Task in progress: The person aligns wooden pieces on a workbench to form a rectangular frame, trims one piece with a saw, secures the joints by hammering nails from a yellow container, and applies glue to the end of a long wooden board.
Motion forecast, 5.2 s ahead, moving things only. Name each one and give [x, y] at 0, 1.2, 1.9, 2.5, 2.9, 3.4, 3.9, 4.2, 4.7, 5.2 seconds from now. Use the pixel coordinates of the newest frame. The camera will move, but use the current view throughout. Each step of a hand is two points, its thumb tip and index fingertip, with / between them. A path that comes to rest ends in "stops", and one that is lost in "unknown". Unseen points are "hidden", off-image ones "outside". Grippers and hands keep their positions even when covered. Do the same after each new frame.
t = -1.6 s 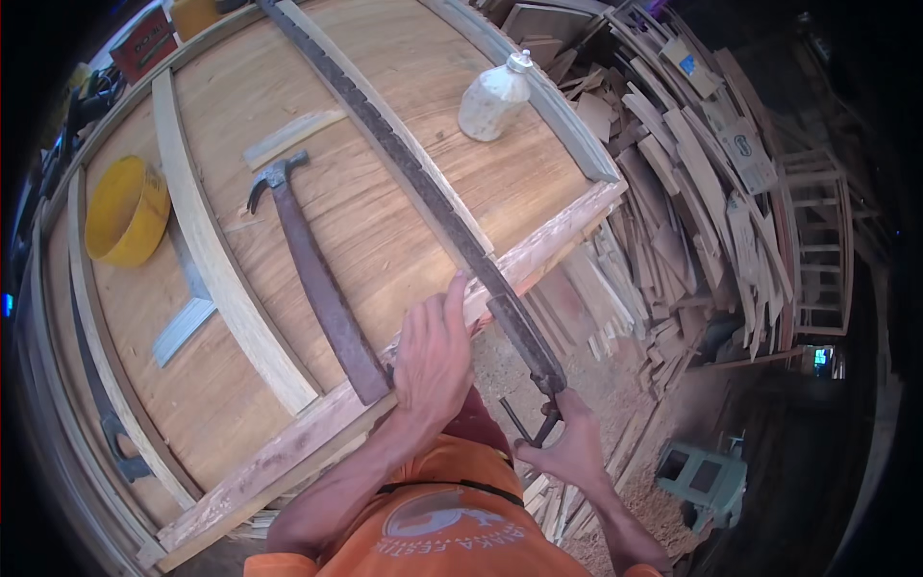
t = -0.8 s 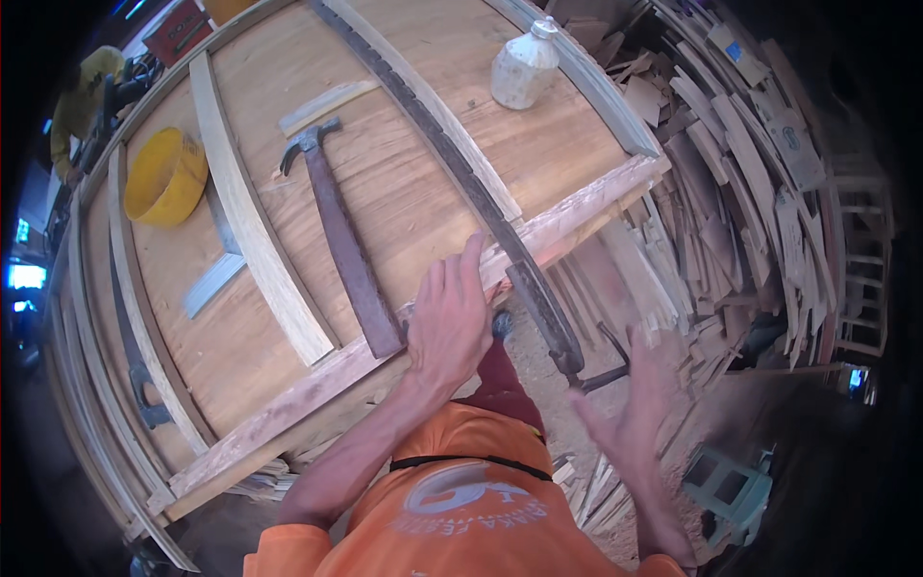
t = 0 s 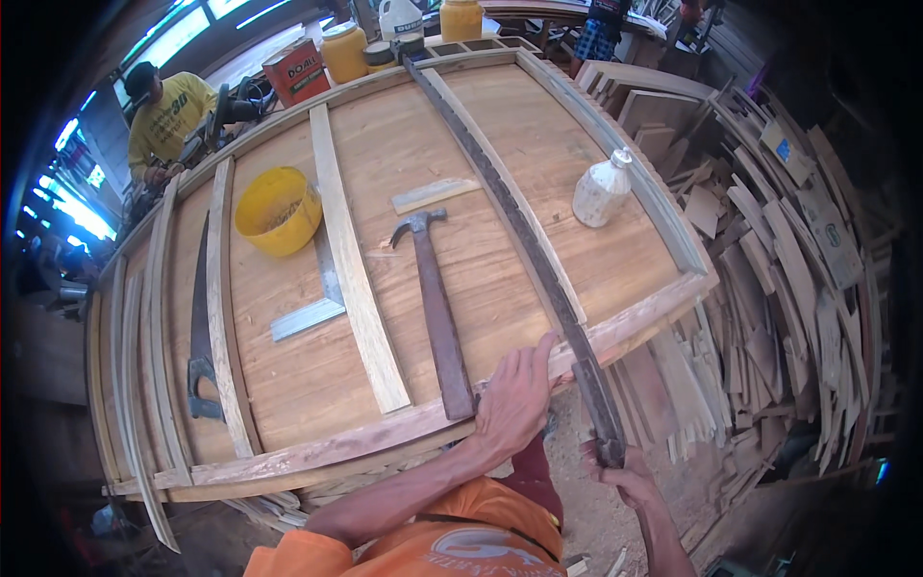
long metal bar clamp: [522, 231] [541, 269] [543, 268] [548, 279] [477, 207] [489, 212] [529, 265] [528, 263] [541, 268] [545, 271]
right hand: [597, 477]/[601, 433] [570, 465]/[639, 446] [636, 487]/[599, 460] [630, 441]/[632, 437] [637, 425]/[635, 437] [637, 426]/[635, 446] [626, 408]/[602, 442] [625, 421]/[584, 428] [592, 460]/[601, 445] [603, 466]/[566, 456]

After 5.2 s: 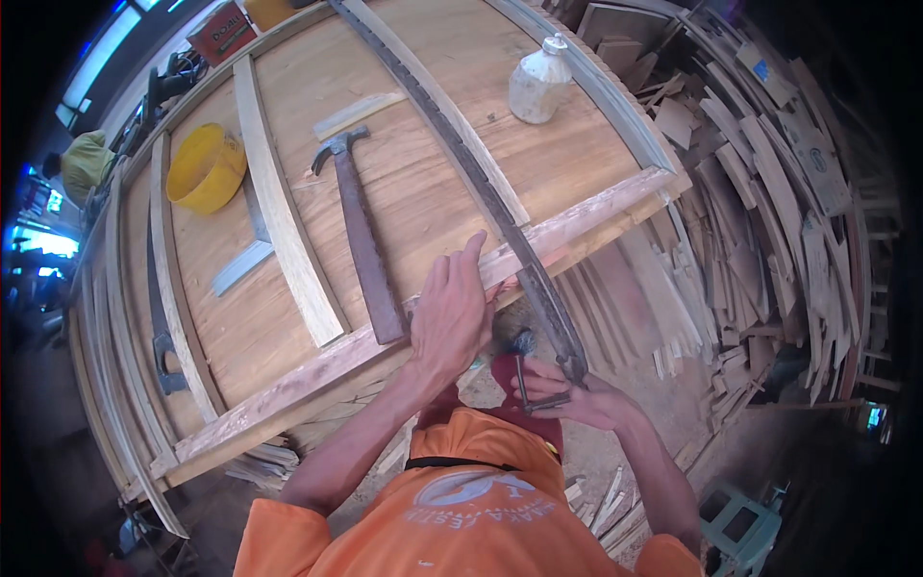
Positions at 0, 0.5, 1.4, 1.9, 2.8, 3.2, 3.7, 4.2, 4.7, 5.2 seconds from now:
long metal bar clamp: [473, 170] [467, 165] [467, 165] [467, 165] [467, 165] [467, 165] [467, 165] [443, 131] [461, 156] [467, 154]
grey mitred wooden strip: [603, 84] [603, 84] [603, 84] [600, 83] [577, 60] [569, 54] [585, 61] stops
left hand: [491, 291]/[477, 230] [473, 309]/[459, 242] [609, 245]/[587, 216] [629, 211]/[610, 175] [621, 218]/[602, 187] [663, 215]/[619, 173] [462, 217]/[442, 173] [491, 152]/[436, 133] [484, 161]/[446, 133] [488, 152]/[448, 128]
right hand: [570, 386]/[532, 376] [625, 332]/[606, 306] [697, 250]/[683, 239] [613, 119]/[610, 86] [601, 132]/[598, 93] [600, 126]/[592, 93] [647, 260]/[617, 225] [552, 358]/[566, 313] [560, 377]/[587, 335] [518, 385]/[579, 345]

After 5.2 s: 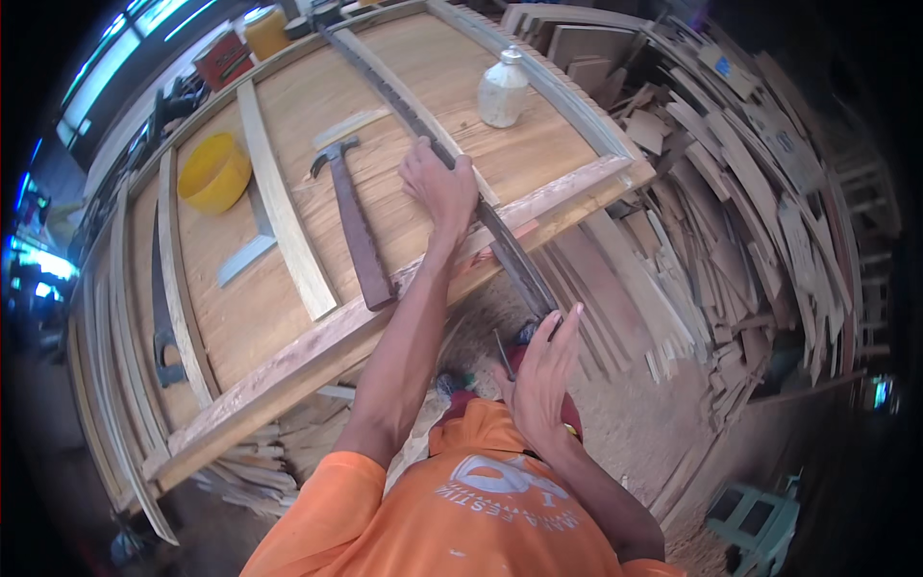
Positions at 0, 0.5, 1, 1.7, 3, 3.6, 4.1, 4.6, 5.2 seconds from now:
long metal bar clamp: [444, 159] [444, 152] [433, 160] [336, 194] stops
grey mitred wooden strip: [548, 75] [548, 75] [548, 75] [548, 75] [493, 80] [482, 62] [484, 59] [494, 84] [500, 91]
left hand: [462, 153]/[427, 135] [463, 155]/[429, 135] [457, 156]/[421, 138] [439, 130]/[382, 127] [547, 116]/[509, 123] [554, 96]/[509, 92] [456, 28]/[422, 25] [459, 46]/[428, 47] [461, 44]/[428, 47]
right hand: [504, 361]/[555, 310] [507, 364]/[570, 306] [556, 344]/[559, 306] [656, 367]/[651, 374] [587, 28]/[580, 38] [439, 3]/[432, 7] [396, 13]/[384, 15] [412, 38]/[388, 41] [409, 37]/[384, 36]

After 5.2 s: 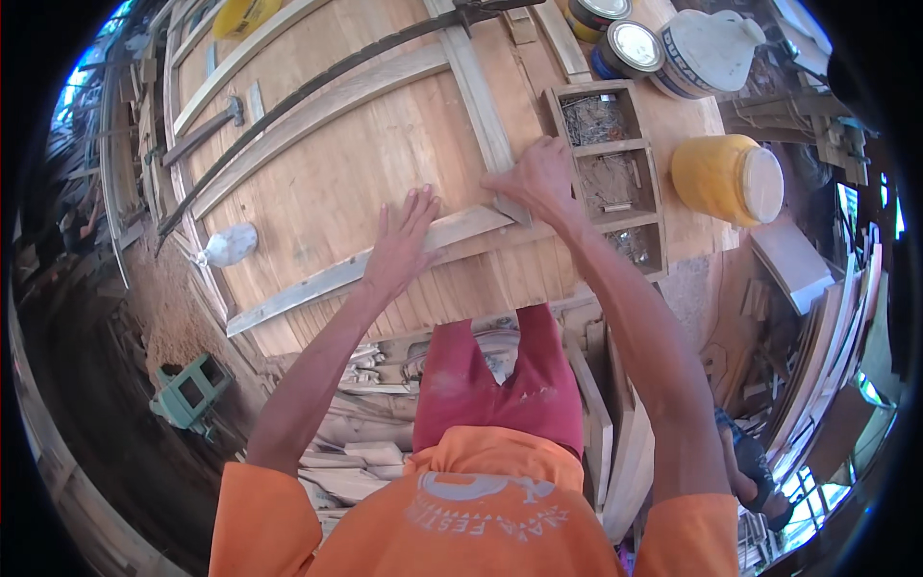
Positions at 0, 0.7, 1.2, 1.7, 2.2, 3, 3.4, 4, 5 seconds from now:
long metal bar clamp: [283, 110] [283, 110] [283, 110] [283, 110] [283, 110] [283, 110] [283, 110] [283, 110] [303, 100]
grey mitred wooden strip: [361, 265] [372, 264] [367, 251] [367, 251] [358, 251] [333, 268] [311, 285] [289, 294] [289, 294]
left hand: [444, 249]/[441, 198] [449, 252]/[456, 197] [468, 258]/[421, 197] [252, 321]/[239, 325] [251, 311]/[245, 303] [252, 310]/[246, 304] [248, 312]/[230, 296] [192, 266]/[174, 259] [172, 243]/[175, 243]
right hand: [488, 177]/[541, 143] [488, 176]/[539, 151] [517, 161]/[549, 144] [350, 307]/[331, 287] [270, 308]/[254, 291] [267, 305]/[257, 292] [244, 328]/[231, 310] [221, 331]/[225, 323] [179, 268]/[182, 256]

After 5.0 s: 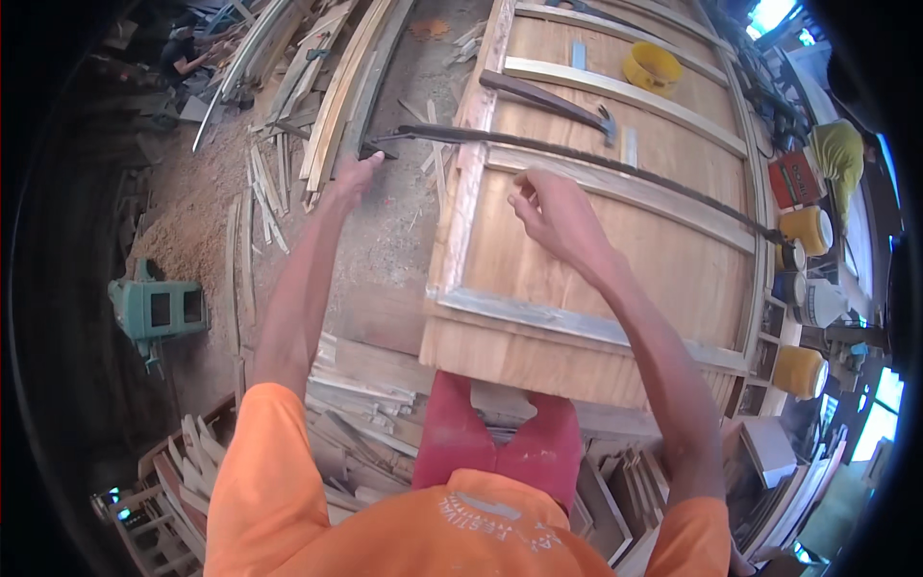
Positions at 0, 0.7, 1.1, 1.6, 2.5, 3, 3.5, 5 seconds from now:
long metal bar clamp: [598, 162] [616, 176] [615, 177] [605, 178] [601, 182] [594, 182] [620, 184] [617, 175]
left hand: [382, 149]/[362, 152] [397, 133]/[402, 136] [397, 138]/[399, 141] [395, 158]/[391, 155] [395, 162]/[394, 128] [389, 148]/[386, 141] [395, 127]/[401, 127] [393, 130]/[382, 134]
right hand: [516, 199]/[522, 190] [463, 136]/[481, 127] [460, 137]/[479, 129] [459, 136]/[477, 128] [469, 137]/[484, 128] [464, 141]/[480, 125] [463, 137]/[480, 132] [465, 133]/[478, 120]

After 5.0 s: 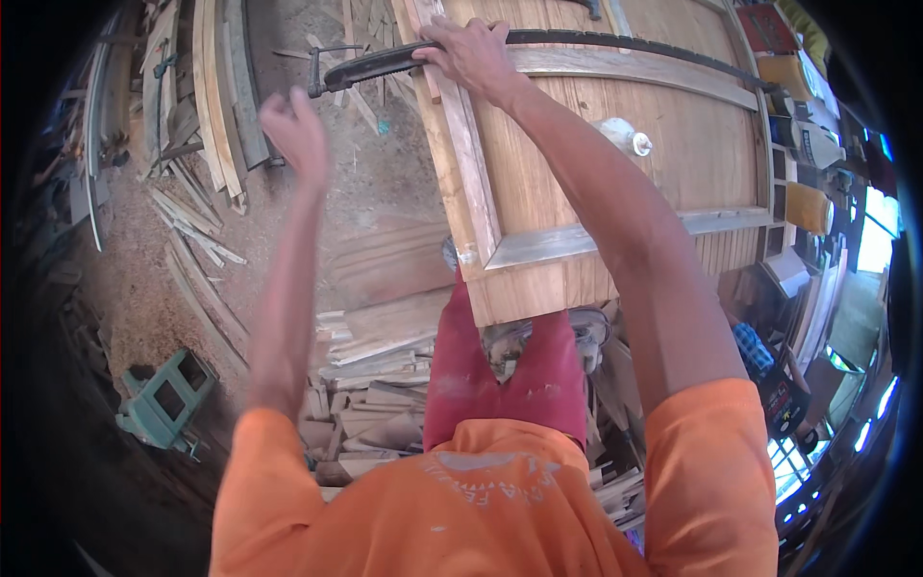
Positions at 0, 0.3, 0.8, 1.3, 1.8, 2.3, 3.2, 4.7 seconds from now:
grey mitred wooden strip: [663, 228] [663, 228] [642, 228] [660, 224] [693, 221] [686, 218] [681, 214] [673, 216]
left hand: [309, 87]/[294, 99] [486, 175]/[426, 146] [491, 185]/[440, 133] [471, 172]/[427, 131] [695, 253]/[701, 209] [715, 220]/[727, 190] [713, 217]/[721, 190] [714, 217]/[719, 189]
right hand: [413, 49]/[420, 28] [543, 134]/[570, 111] [598, 207]/[636, 243] [607, 214]/[639, 242] [747, 223]/[739, 219] [741, 185]/[750, 175] stops

